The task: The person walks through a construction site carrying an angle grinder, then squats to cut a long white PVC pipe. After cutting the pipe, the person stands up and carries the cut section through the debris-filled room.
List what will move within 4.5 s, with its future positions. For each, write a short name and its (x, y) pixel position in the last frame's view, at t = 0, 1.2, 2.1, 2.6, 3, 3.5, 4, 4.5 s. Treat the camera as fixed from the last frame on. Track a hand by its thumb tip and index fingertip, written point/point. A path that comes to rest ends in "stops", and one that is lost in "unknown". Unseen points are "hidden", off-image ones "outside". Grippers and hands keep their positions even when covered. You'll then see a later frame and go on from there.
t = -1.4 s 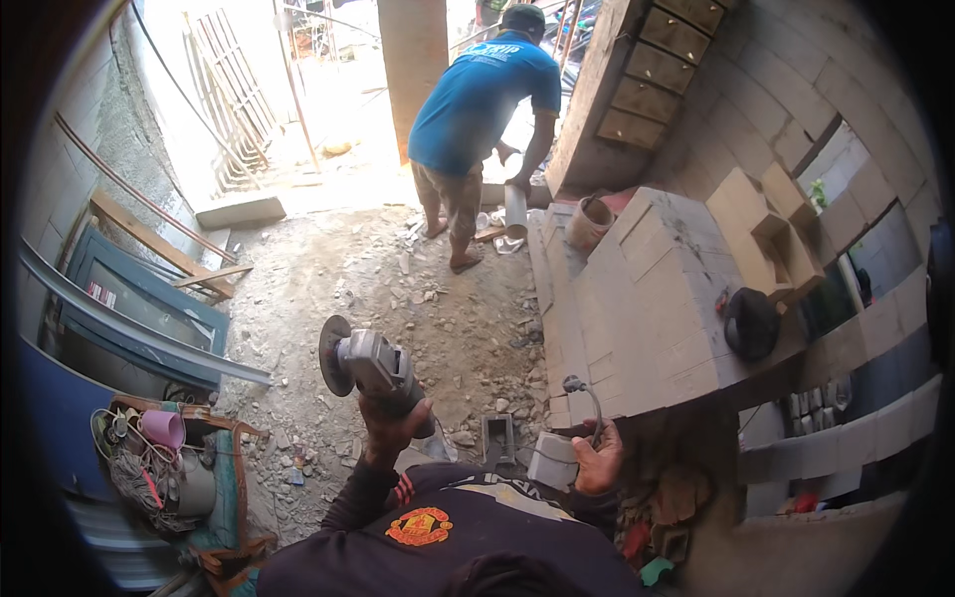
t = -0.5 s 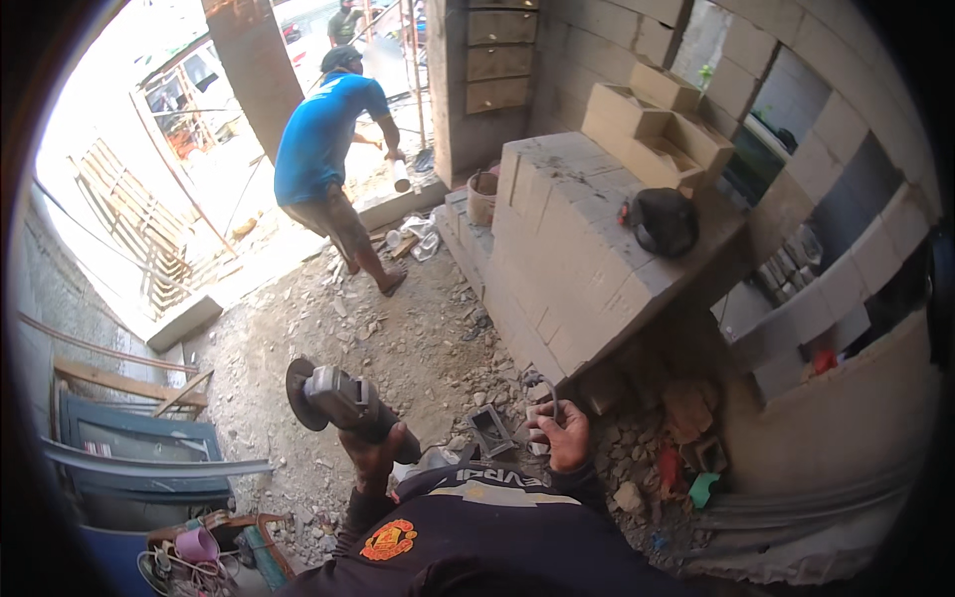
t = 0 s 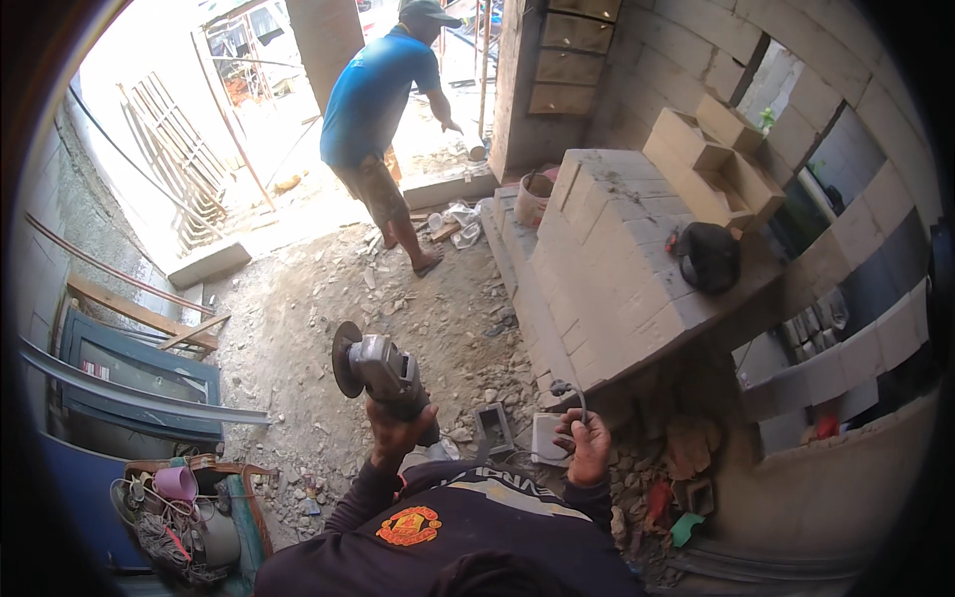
teal and silver angle grinder: (388, 376) (358, 262) (341, 143) (352, 115) (357, 105) (368, 99) (404, 119) (420, 174)
left hand: (432, 412)/(413, 382) (378, 288)/(366, 266) (362, 146)/(348, 142) (369, 117)/(358, 116) (374, 107)/(365, 107) (381, 105)/(376, 103) (391, 129)/(406, 125) (394, 184)/(419, 180)
right hand: (576, 422)/(573, 414) (455, 261)/(453, 256) (393, 149)/(396, 151) (413, 144)/(416, 146) (408, 118)/(409, 123) (408, 109)/(410, 116) (409, 180)/(410, 188) (403, 260)/(399, 263)

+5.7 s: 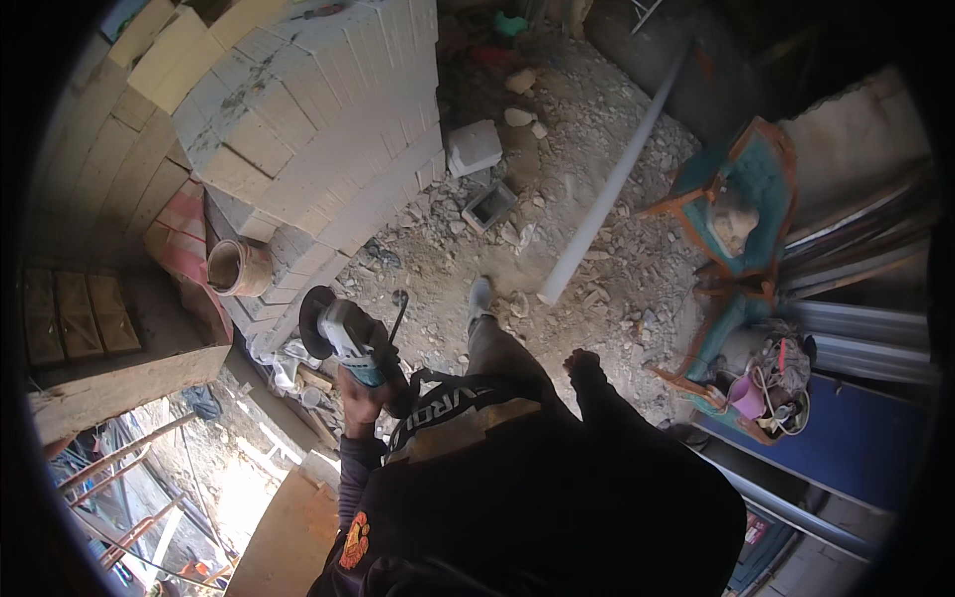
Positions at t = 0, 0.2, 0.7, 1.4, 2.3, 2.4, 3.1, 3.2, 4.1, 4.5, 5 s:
teal and silver angle grinder: (361, 346) (409, 260) (567, 97) (622, 24) outside outside outside outside outside outside outside
left hand: (386, 380)/(370, 342) (444, 297)/(420, 258) (585, 136)/(578, 107) (631, 36)/(622, 28) outside outside outside outside outside outside outside
right hand: (567, 351)/(566, 358) (568, 339)/(564, 342) (615, 274)/(609, 276) (650, 196)/(646, 201) (670, 62)/(670, 66) (668, 62)/(667, 66) (654, 40)/(654, 42) (644, 30)/(644, 33) outside outside outside

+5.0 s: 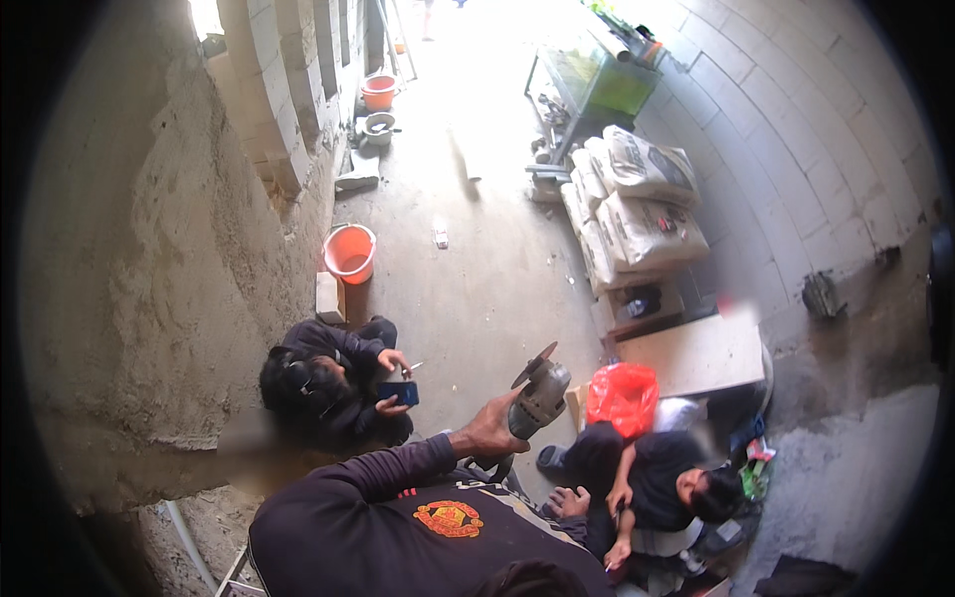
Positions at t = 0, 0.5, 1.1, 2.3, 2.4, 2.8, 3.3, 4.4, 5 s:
teal and silver angle grinder: (533, 403) (510, 224) (420, 136) (389, 30) (396, 23) (431, 2) outside outside (468, 6)
left hand: (529, 447)/(538, 398) (533, 255)/(517, 221) (443, 148)/(430, 137) (401, 36)/(394, 33) (408, 27)/(402, 25) (436, 3)/(436, 5) outside/(455, 2) (459, 0)/(460, 2) (463, 6)/(468, 9)
right hand: (566, 491)/(579, 487) (600, 374)/(597, 377) (552, 249)/(549, 253) (481, 95)/(479, 99) (477, 89)/(476, 93) (504, 120)/(500, 122) (496, 96)/(493, 97) (474, 68)/(471, 69) (464, 77)/(460, 76)

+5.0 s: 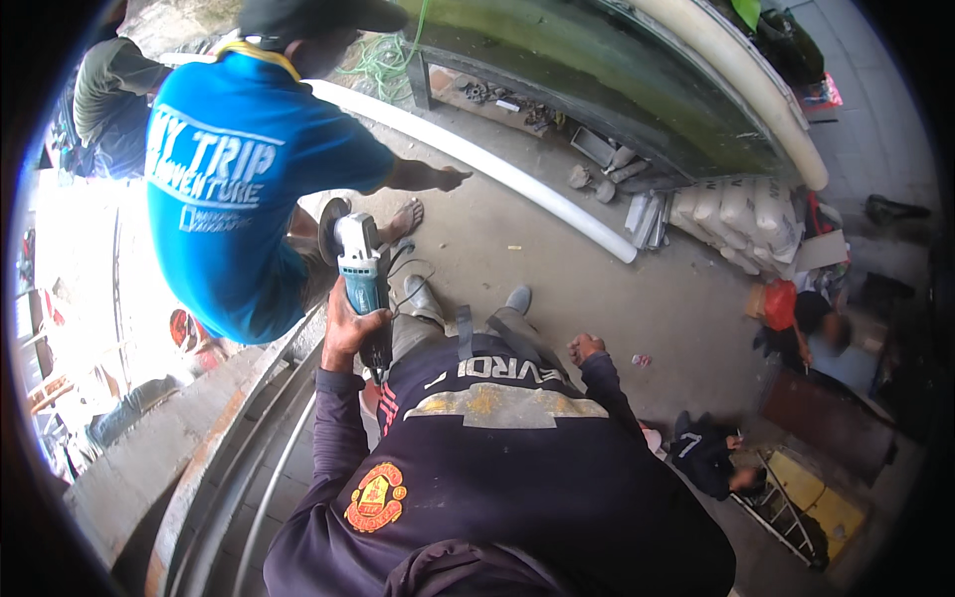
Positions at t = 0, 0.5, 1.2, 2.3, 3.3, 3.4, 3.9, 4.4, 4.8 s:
teal and silver angle grinder: (363, 279) (462, 301) (497, 297) (509, 273) (473, 225) stops
left hand: (387, 313)/(373, 276) (482, 336)/(460, 301) (499, 330)/(496, 291) (513, 297)/(506, 266) (475, 237)/(469, 221) (475, 237)/(469, 220) (474, 238)/(471, 221) (464, 222)/(459, 212) (453, 227)/(456, 220)
right hand: (580, 333)/(574, 339) (566, 366)/(564, 366) (448, 412)/(442, 403) (533, 251)/(526, 252) (500, 242)/(499, 238) (501, 242)/(500, 238) (502, 240)/(503, 240) (512, 217)/(508, 218) (529, 180)/(521, 179)

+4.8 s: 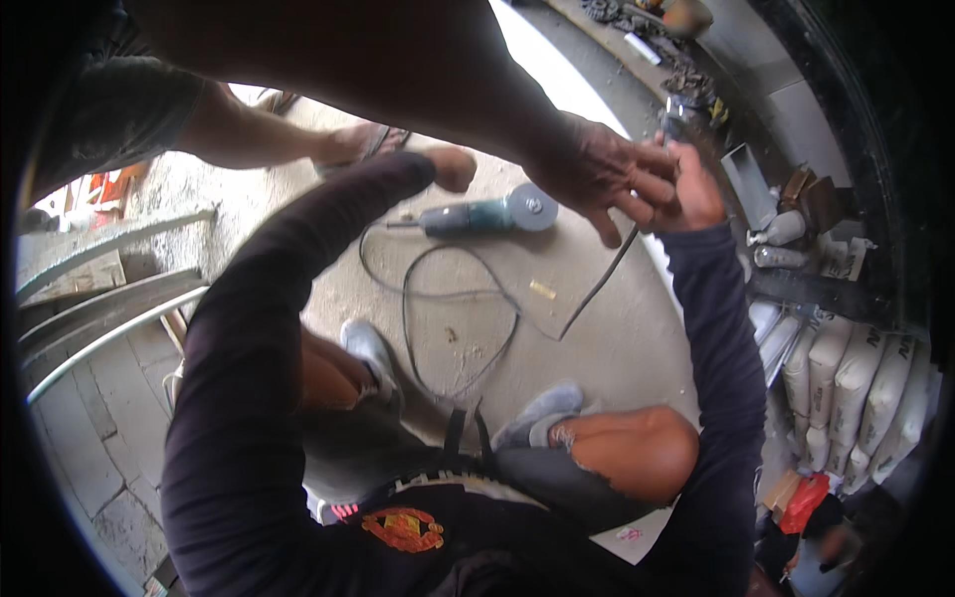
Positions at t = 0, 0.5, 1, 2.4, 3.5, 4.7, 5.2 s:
teal and silver angle grinder: (489, 215) (489, 215) (489, 215) (489, 215) (489, 215) (499, 132) outside
long white PVC pipe: (560, 82) (560, 82) (494, 38) (569, 85) (604, 131) (568, 98) outside
left hand: (448, 193)/(461, 187) (422, 177)/(434, 174) (367, 187)/(370, 188) (373, 196)/(373, 195) (334, 201)/(330, 191) (508, 165)/(502, 131) outside
right hand: (667, 141)/(647, 134) (666, 76)/(636, 82) (666, 308)/(702, 268) (670, 270)/(700, 241) (668, 272)/(700, 242) (658, 268)/(693, 239) (551, 60)/(570, 60)

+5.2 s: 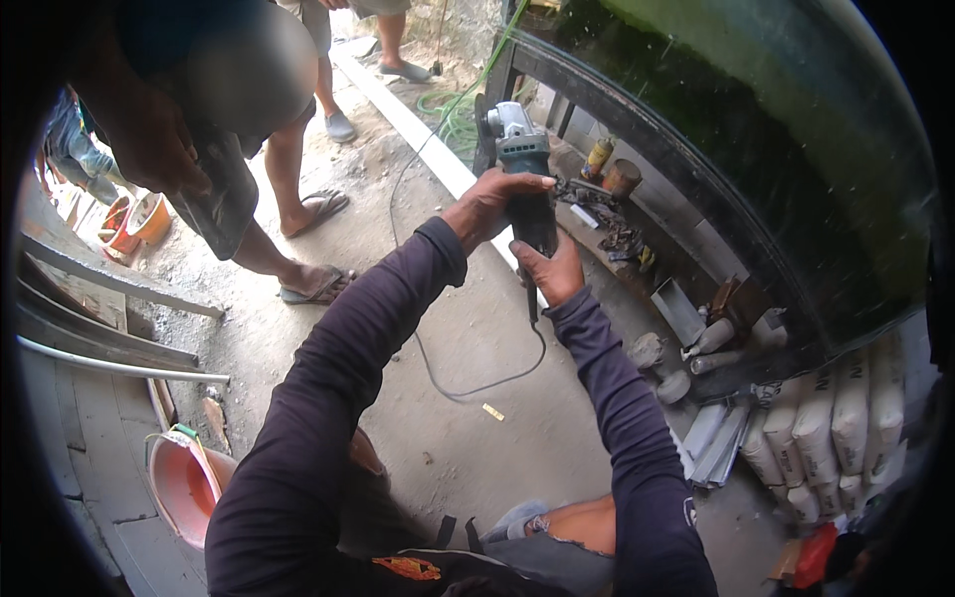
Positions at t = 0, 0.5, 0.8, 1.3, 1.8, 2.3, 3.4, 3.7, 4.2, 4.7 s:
teal and silver angle grinder: (525, 176) (542, 180) (514, 170) (563, 190) (528, 149) (508, 151) (574, 221) (590, 200) (578, 220) (505, 270)
long white PVC pipe: (460, 179) (460, 179) (460, 179) (460, 179) (460, 179) (460, 179) (460, 179) (460, 179) (460, 179) (553, 286)
left hand: (543, 182)/(545, 179) (540, 237)/(544, 199) (513, 221)/(519, 195) (537, 253)/(560, 187) (533, 151)/(551, 161) (527, 152)/(533, 156) (572, 277)/(541, 220) (573, 273)/(543, 197) (579, 262)/(564, 234) (502, 317)/(500, 281)
right hand: (515, 244)/(527, 242) (501, 256)/(543, 233) (545, 211)/(554, 212) (528, 210)/(546, 196) (551, 229)/(565, 167) (525, 217)/(544, 169) (583, 217)/(558, 219) (568, 202)/(558, 210) (584, 218)/(570, 207) (613, 370)/(628, 356)

